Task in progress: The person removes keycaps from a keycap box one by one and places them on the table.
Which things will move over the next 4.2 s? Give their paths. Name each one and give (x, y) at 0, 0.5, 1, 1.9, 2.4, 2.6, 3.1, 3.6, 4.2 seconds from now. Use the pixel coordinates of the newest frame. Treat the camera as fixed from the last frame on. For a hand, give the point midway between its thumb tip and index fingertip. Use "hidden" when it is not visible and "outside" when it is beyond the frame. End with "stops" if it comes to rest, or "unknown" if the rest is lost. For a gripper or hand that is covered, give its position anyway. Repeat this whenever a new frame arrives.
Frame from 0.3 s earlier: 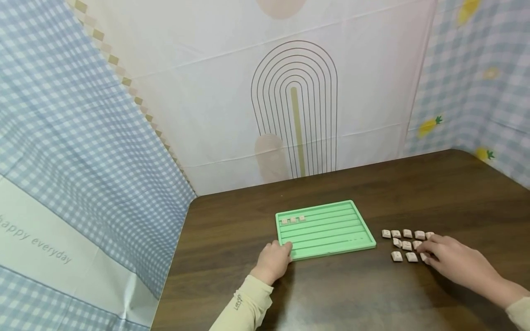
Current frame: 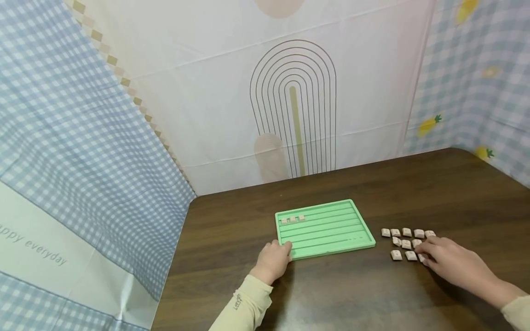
cream keycap: (301, 218) (301, 218) (301, 218) (300, 214) (370, 213) (426, 239) (433, 260) stops
right hand: (419, 259) (382, 238) (310, 214) (302, 213) (369, 215) (422, 240) (434, 262) (369, 233) (291, 218)

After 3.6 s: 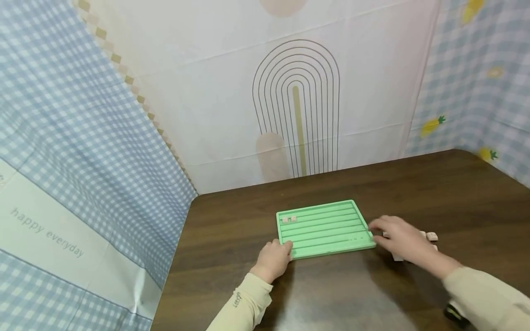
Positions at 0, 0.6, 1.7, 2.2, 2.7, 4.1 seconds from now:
cream keycap: (293, 219) (293, 218) (348, 226) (396, 269) stops
right hand: (371, 234) (293, 218) (349, 228) (395, 269) (386, 259) (284, 219)

